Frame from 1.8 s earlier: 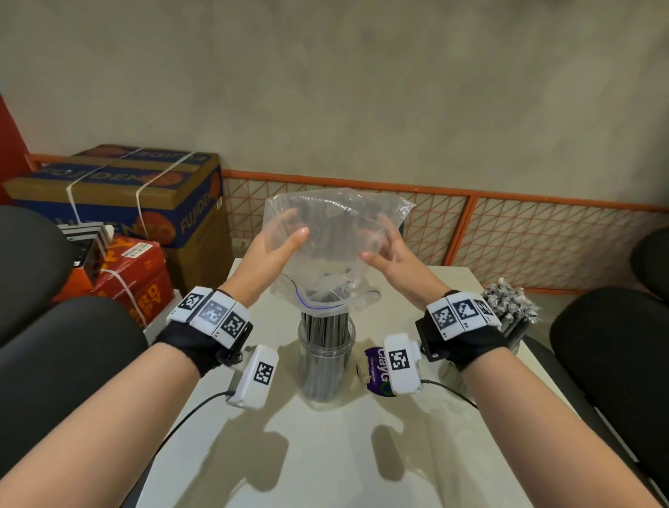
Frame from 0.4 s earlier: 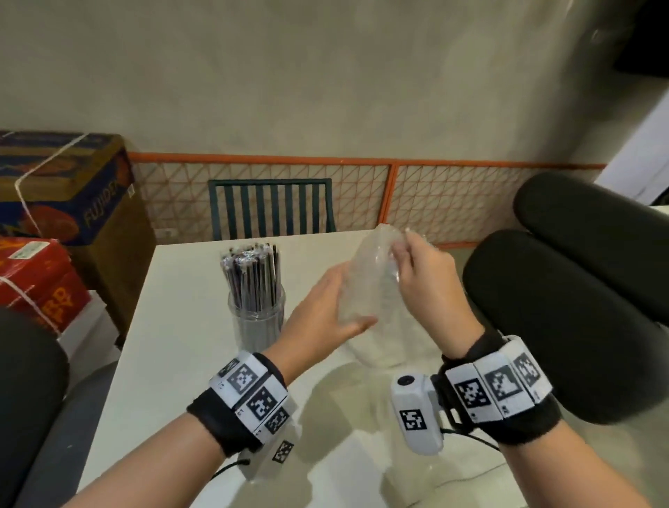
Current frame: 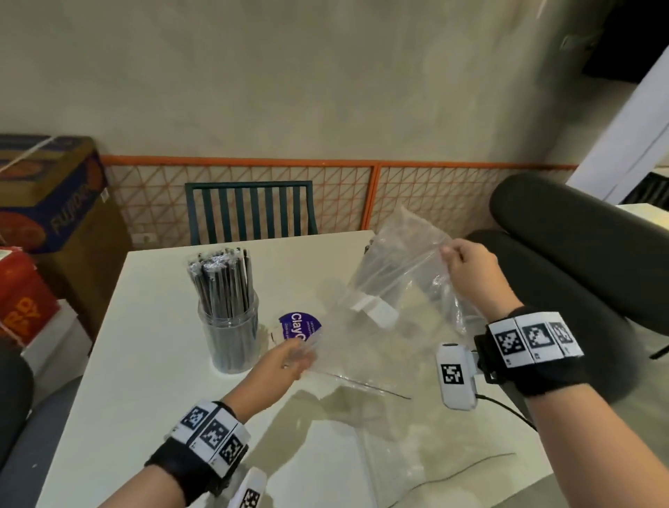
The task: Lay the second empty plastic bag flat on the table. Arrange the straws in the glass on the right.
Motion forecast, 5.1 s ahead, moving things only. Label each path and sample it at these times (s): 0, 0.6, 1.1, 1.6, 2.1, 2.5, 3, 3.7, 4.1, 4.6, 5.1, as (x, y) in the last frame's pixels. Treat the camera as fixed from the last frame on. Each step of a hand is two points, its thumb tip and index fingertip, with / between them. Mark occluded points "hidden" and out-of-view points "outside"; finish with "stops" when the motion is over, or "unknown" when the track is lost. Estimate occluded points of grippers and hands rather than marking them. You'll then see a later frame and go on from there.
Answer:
clear plastic zip bag: (389, 299) (420, 302) (422, 355) (432, 403) (409, 405) (426, 403) (411, 402) (460, 298) stops
bundle of wrapped gray straws: (387, 276) (387, 276) (387, 276) (387, 276) (387, 276) (387, 276) (387, 276) (387, 272) (388, 262) (385, 265) (385, 270)
left hand: (312, 361)/(315, 349) (376, 287)/(390, 300) (359, 322)/(365, 329) (400, 379)/(366, 331) (396, 483)/(395, 387) (407, 427)/(392, 363) (379, 459)/(370, 375) (411, 271)/(361, 242) (395, 254)/(372, 224) (406, 264)/(357, 235) (401, 262)/(352, 232)
right hand: (444, 245)/(436, 257) (510, 296)/(496, 270) (473, 329)/(477, 352) (467, 372)/(476, 341) (440, 453)/(404, 375) (426, 406)/(414, 357) (421, 439)/(384, 370) (391, 289)/(392, 256) (390, 263)/(390, 239) (383, 283)/(374, 249) (396, 291)/(383, 249)

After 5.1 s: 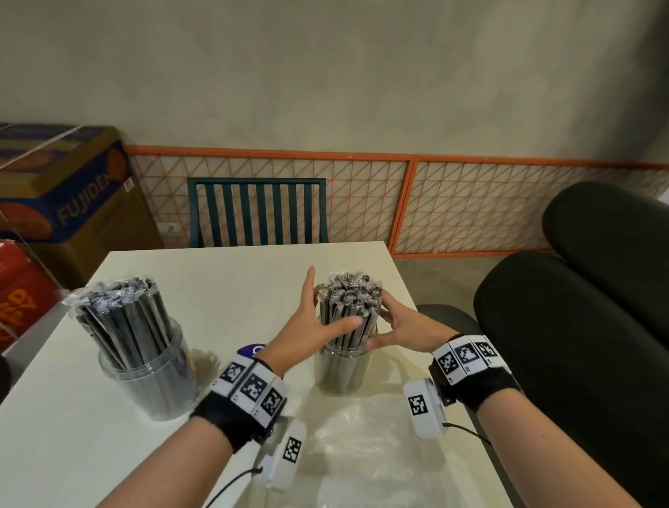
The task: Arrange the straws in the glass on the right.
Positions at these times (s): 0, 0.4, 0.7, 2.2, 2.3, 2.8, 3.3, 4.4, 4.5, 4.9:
left hand: (362, 318)/(312, 263) (354, 304)/(332, 254) (367, 335)/(323, 272) (348, 323)/(311, 285) (375, 333)/(325, 288) (359, 313)/(352, 282) (368, 312)/(337, 273) (349, 337)/(324, 284) (352, 337)/(330, 285) (316, 346)/(295, 309)
right hand: (361, 350)/(359, 284) (354, 322)/(360, 270) (362, 349)/(361, 289) (372, 347)/(369, 292) (366, 347)/(352, 300) (361, 340)/(363, 278) (351, 328)/(352, 279) (353, 347)/(361, 304) (352, 344)/(360, 303) (379, 372)/(403, 329)

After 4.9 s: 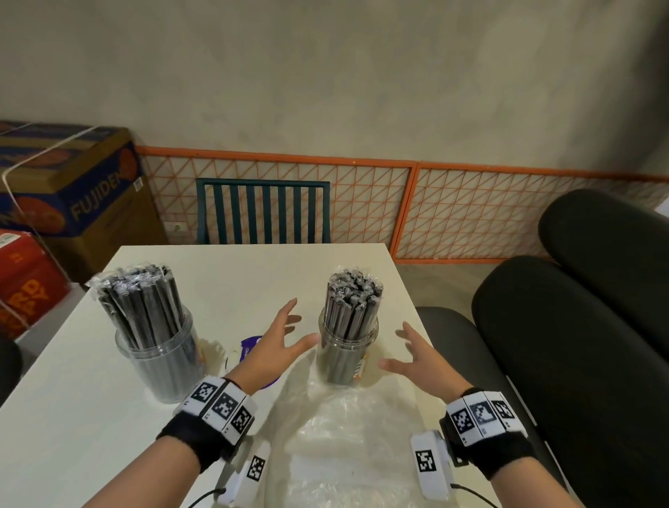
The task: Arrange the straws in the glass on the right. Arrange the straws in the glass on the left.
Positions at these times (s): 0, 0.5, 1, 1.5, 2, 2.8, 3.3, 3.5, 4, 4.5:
left hand: (319, 333)/(299, 299) (145, 383)/(123, 385) (149, 317)/(137, 278) (140, 333)/(144, 284) (154, 310)/(142, 277) (152, 335)/(157, 292) (139, 330)/(148, 287) (143, 325)/(144, 287) (140, 336)/(143, 288) (140, 342)/(150, 290)
right hand: (377, 361)/(401, 322) (245, 370)/(251, 346) (133, 328)/(164, 279) (130, 350)/(151, 293) (132, 327)/(154, 291) (133, 348)/(157, 295) (143, 327)/(146, 307) (130, 349)/(142, 302) (127, 340)/(147, 301) (130, 342)/(149, 303)

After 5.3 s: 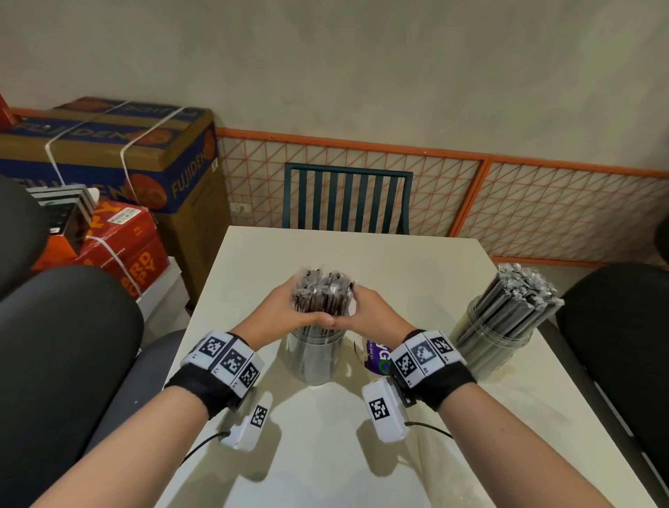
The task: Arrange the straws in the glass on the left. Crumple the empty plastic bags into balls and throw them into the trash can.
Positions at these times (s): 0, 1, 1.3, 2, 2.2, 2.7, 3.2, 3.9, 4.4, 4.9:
clear plastic zip bag: (460, 461) (460, 461) (460, 461) (460, 461) (460, 461) (460, 461) (460, 461) outside outside outside
clear plastic zip bag: hidden hidden hidden hidden hidden hidden outside (537, 506) outside (568, 473)
left hand: (335, 319)/(326, 275) (334, 322)/(325, 268) (337, 320)/(329, 275) (334, 322)/(318, 264) (332, 326)/(315, 266) (296, 355)/(260, 316) (426, 443)/(400, 438) (501, 499)/(499, 482) (515, 464)/(530, 492) (522, 493)/(503, 423)
right hand: (321, 318)/(325, 285) (327, 326)/(339, 274) (323, 333)/(349, 274) (323, 332)/(347, 273) (322, 334)/(345, 273) (374, 341)/(380, 300) (559, 458)/(579, 422) (598, 496)/(575, 470) outside/(668, 475) (651, 442)/(596, 448)

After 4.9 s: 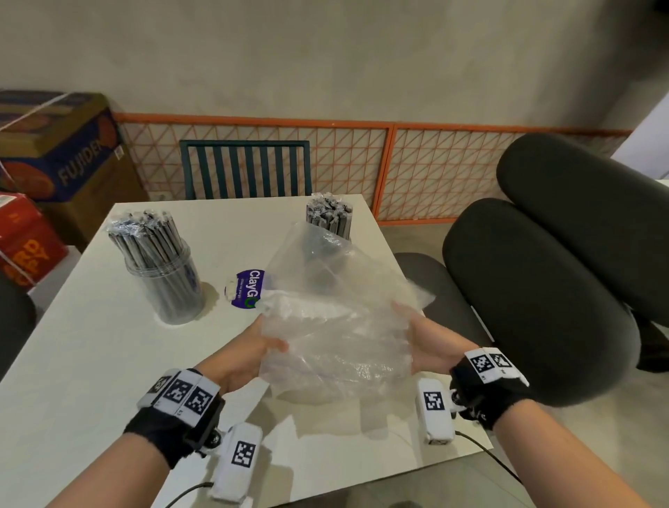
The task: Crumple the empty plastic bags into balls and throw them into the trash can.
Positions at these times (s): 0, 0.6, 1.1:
clear plastic zip bag: (337, 319) (341, 353) (327, 305)
clear plastic zip bag: (337, 335) (344, 366) (329, 311)
left hand: (293, 351)/(298, 311) (303, 360)/(303, 335) (327, 302)/(340, 302)
right hand: (390, 301)/(365, 317) (388, 302)/(396, 307) (361, 332)/(342, 319)

